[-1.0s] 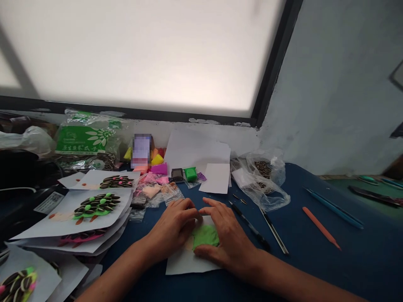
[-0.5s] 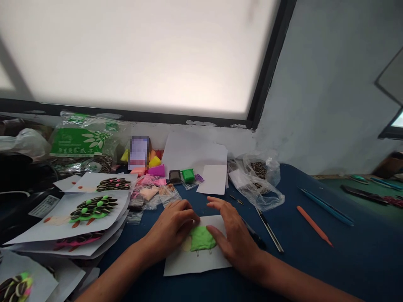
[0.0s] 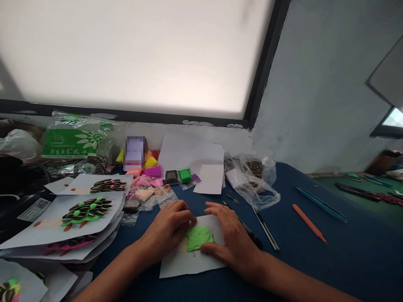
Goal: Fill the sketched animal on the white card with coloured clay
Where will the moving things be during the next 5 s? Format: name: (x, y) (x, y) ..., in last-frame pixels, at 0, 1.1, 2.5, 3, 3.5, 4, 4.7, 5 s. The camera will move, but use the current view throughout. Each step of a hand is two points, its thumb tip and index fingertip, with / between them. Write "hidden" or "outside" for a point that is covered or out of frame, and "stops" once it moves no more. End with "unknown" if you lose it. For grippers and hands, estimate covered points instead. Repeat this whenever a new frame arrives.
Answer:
white card with green clay animal: (195, 247) (196, 247) (198, 243) (198, 241) (196, 237) stops
left hand: (187, 220)/(196, 225) (188, 220)/(200, 224) (185, 220)/(196, 221) (187, 218)/(187, 225) (183, 216)/(186, 219) (185, 214)/(193, 218) stops
right hand: (203, 247)/(203, 214) (207, 250)/(212, 234) (225, 240)/(209, 234) (221, 239)/(207, 230) (220, 237)/(206, 227) (211, 233)/(204, 227) (208, 247)/(204, 240) (209, 246)/(205, 238)

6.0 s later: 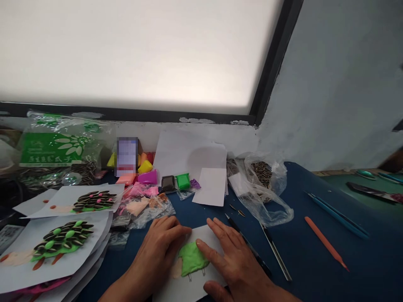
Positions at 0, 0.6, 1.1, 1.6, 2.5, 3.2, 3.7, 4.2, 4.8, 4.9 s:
left hand: (183, 232)/(193, 235) (184, 232)/(193, 235) (184, 232)/(193, 235) (184, 233)/(193, 234) (182, 234)/(194, 234) (175, 235)/(194, 234) (176, 234)/(194, 233) (179, 237)/(196, 235) stops
right hand: (203, 286)/(197, 241) (197, 292)/(193, 250) outside/(188, 254) (193, 298)/(186, 267) (206, 280)/(202, 245) (196, 270)/(192, 241) (212, 257)/(202, 238) (211, 260)/(198, 242) (207, 262)/(199, 241) (208, 262)/(199, 246)

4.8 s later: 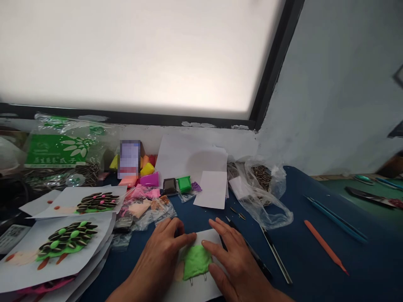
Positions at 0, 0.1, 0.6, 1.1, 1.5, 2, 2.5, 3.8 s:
left hand: (178, 240)/(198, 239) (178, 240)/(198, 240) (181, 239)/(197, 238) (204, 289)/(206, 228) (198, 292)/(206, 227) (199, 288)/(206, 225) (199, 286)/(205, 225) (177, 226)/(186, 222)
right hand: (209, 264)/(200, 244) (209, 265)/(201, 249) (228, 260)/(210, 251) (227, 267)/(209, 251) (223, 270)/(208, 257) (225, 276)/(204, 252) (220, 267)/(202, 244) (218, 260)/(225, 272)

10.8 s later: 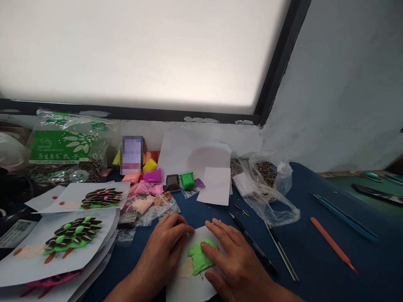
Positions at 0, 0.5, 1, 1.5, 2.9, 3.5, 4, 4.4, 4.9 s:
left hand: (186, 231)/(196, 235) (186, 231)/(196, 235) (187, 232)/(196, 234) (185, 231)/(195, 234) (185, 232)/(197, 232) (197, 288)/(207, 225) (204, 289)/(204, 230) (202, 295)/(200, 229) (200, 293)/(201, 229)
right hand: (206, 270)/(201, 245) (210, 261)/(205, 239) (216, 260)/(207, 240) (221, 257)/(208, 239) (223, 258)/(208, 244) (220, 263)/(207, 246) (222, 264)/(207, 246) (223, 271)/(209, 263) (217, 280)/(207, 264)

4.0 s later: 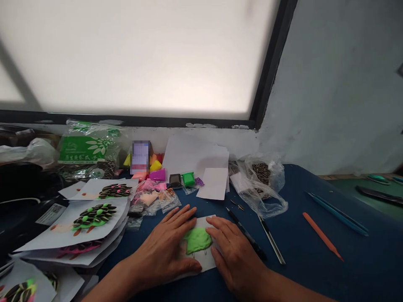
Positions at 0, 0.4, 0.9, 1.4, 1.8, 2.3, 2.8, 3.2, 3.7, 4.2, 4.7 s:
right hand: (215, 245)/(203, 231) (215, 249)/(204, 244) (210, 257)/(202, 246) (207, 255)/(199, 233) (201, 242)/(193, 229) (197, 247)/(190, 228) (197, 246)/(192, 224) (201, 245)/(195, 228) (198, 254)/(191, 239) (196, 258)/(189, 241) (193, 264)/(187, 244)

